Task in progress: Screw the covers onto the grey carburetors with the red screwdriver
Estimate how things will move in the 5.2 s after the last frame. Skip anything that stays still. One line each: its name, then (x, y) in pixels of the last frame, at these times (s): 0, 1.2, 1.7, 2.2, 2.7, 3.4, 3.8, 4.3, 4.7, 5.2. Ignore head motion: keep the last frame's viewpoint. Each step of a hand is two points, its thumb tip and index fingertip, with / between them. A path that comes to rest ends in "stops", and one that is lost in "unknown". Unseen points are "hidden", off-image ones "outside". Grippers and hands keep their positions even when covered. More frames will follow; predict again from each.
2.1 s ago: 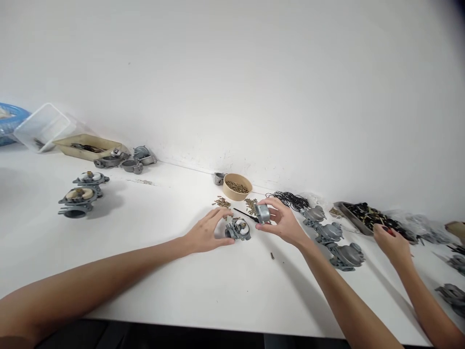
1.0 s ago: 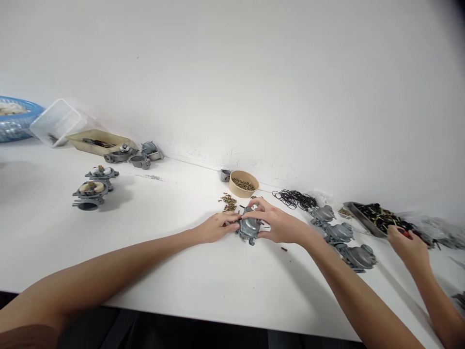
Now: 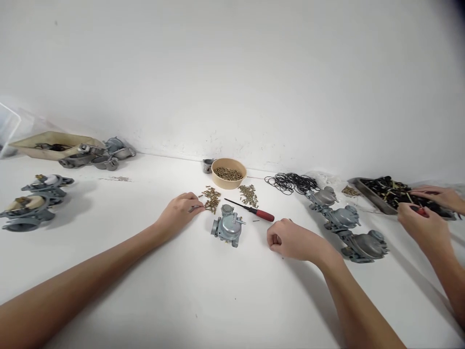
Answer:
red-handled screwdriver: (259, 213) (259, 213) (259, 213) (259, 213) (259, 213) (259, 213) (259, 213) (259, 213) (254, 211) (258, 203)
small brass screw: (275, 239) (239, 218) (240, 217) (240, 224) (240, 227) (241, 227) (240, 233) (235, 238) hidden hidden
small brass screw: (206, 207) (219, 229) (220, 233) (219, 228) (218, 222) (218, 222) (218, 225) hidden hidden hidden
left hand: (203, 206)/(203, 210) (216, 229)/(222, 231) (216, 232)/(224, 236) (217, 230)/(221, 233) (216, 224)/(220, 226) (216, 224)/(219, 224) (217, 229)/(220, 223) (229, 246)/(230, 217) (226, 247)/(228, 220) (228, 248)/(226, 221)
right hand: (284, 248)/(286, 252) (243, 216)/(242, 213) (243, 213)/(243, 210) (241, 223)/(240, 218) (243, 229)/(246, 227) (247, 227)/(244, 230) (244, 234)/(242, 236) (243, 236)/(239, 237) (251, 216)/(249, 209) (261, 207)/(257, 204)

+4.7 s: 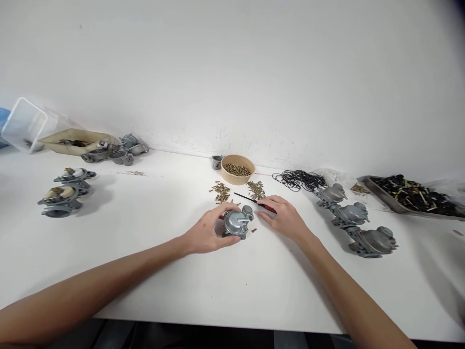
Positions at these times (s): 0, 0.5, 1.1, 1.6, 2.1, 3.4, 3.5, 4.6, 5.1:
red-handled screwdriver: (264, 206) (266, 199) (282, 185) (281, 184) (279, 183) (278, 190) (277, 190) (277, 186) (276, 191)
right hand: (261, 211)/(258, 204) (271, 201)/(267, 199) (289, 184)/(286, 189) (279, 188)/(278, 188) (277, 186)/(278, 187) (264, 203)/(251, 185) (264, 203)/(253, 184) (267, 203)/(261, 179) (272, 202)/(259, 187)

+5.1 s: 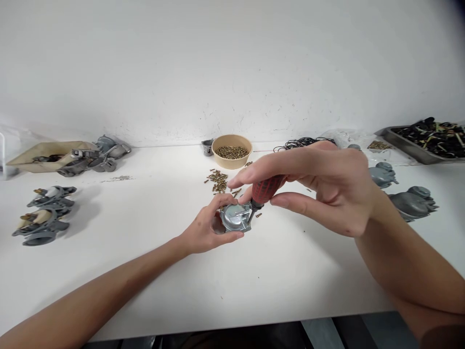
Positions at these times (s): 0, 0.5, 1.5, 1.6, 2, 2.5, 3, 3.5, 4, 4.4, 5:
red-handled screwdriver: (264, 192) (256, 181) (261, 185) (262, 192) (258, 191) (261, 191) (263, 182) (262, 190) (264, 187) (259, 188) (254, 171)
left hand: (242, 235)/(237, 204) (242, 234)/(235, 205) (242, 235)/(236, 204) (242, 235)/(237, 204) (242, 235)/(236, 202) (241, 235)/(236, 203) (242, 235)/(235, 204) (242, 235)/(236, 203) (242, 234)/(237, 203) (241, 235)/(236, 202) (227, 223)/(230, 211)
right hand: (270, 193)/(242, 181) (258, 195)/(239, 168) (262, 203)/(247, 179) (263, 199)/(243, 179) (263, 198)/(243, 179) (266, 192)/(243, 172) (261, 202)/(252, 173) (263, 193)/(251, 176) (259, 201)/(244, 179) (263, 191)/(240, 176) (244, 181)/(236, 153)

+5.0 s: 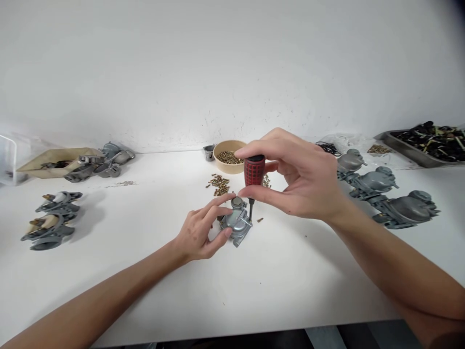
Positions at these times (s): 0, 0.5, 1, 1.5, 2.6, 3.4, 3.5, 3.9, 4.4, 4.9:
grey metal carburetor cover: (239, 223) (244, 226) (243, 226) (244, 226) (244, 227) (240, 231) (236, 234) stops
red-handled screwdriver: (254, 178) (250, 169) (248, 174) (249, 174) (250, 171) (265, 221) (252, 225) (249, 212) (249, 208) (246, 214)
left hand: (228, 228)/(232, 216) (230, 233)/(234, 227) (230, 236)/(237, 227) (242, 241)/(235, 226) (239, 240)/(243, 226) (240, 245)/(241, 227) stops
right hand: (244, 188)/(237, 162) (247, 173)/(239, 143) (247, 182)/(236, 153) (245, 186)/(235, 155) (248, 178)/(238, 150) (252, 235)/(255, 215) (246, 241)/(241, 227) (244, 218)/(238, 209) (239, 221)/(228, 206) (241, 221)/(227, 210)

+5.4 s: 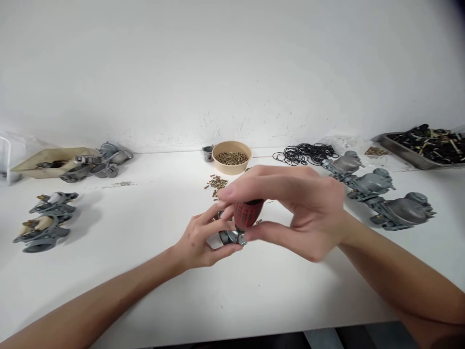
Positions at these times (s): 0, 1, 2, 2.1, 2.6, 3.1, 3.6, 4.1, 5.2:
grey metal carburetor cover: (237, 236) (238, 236) (237, 237) (235, 235) (238, 237) (235, 235) (241, 234) (240, 234) (241, 226)
red-handled screwdriver: (246, 215) (247, 219) (249, 222) (254, 221) (253, 225) (252, 218) (246, 211) (246, 215) (269, 187)
right hand: (248, 223)/(214, 206) (250, 218)/(221, 210) (247, 226)/(217, 210) (246, 231)/(221, 210) (252, 222)/(221, 217) (248, 228)/(223, 208) (245, 218)/(221, 210) (249, 220)/(220, 211) (264, 199)/(263, 171)

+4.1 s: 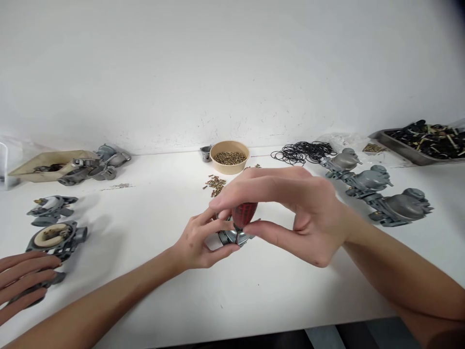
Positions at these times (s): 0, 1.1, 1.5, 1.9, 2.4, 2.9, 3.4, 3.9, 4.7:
grey carburetor body: (232, 233) (234, 229) (235, 231) (236, 230) (242, 237) (387, 154) (367, 150) (342, 156) (312, 170)
grey metal carburetor cover: (238, 234) (239, 226) (240, 229) (241, 227) (244, 235) (407, 147) (375, 144) (346, 151) (315, 164)
red-handled screwdriver: (243, 214) (265, 186) (264, 206) (257, 212) (264, 218) stops
left hand: (237, 245)/(237, 228) (238, 244)/(238, 226) (237, 244)/(239, 225) (236, 243)/(240, 226) (222, 237)/(234, 222) (143, 186)/(133, 180) (154, 200)/(147, 194) stops
right hand: (244, 220)/(214, 211) (259, 198)/(256, 171) (260, 205)/(250, 201) (255, 210)/(243, 198) (241, 249)/(225, 218) (336, 169)/(455, 114) (349, 152)/(387, 120) (326, 161)/(350, 131) (300, 174)/(317, 150)

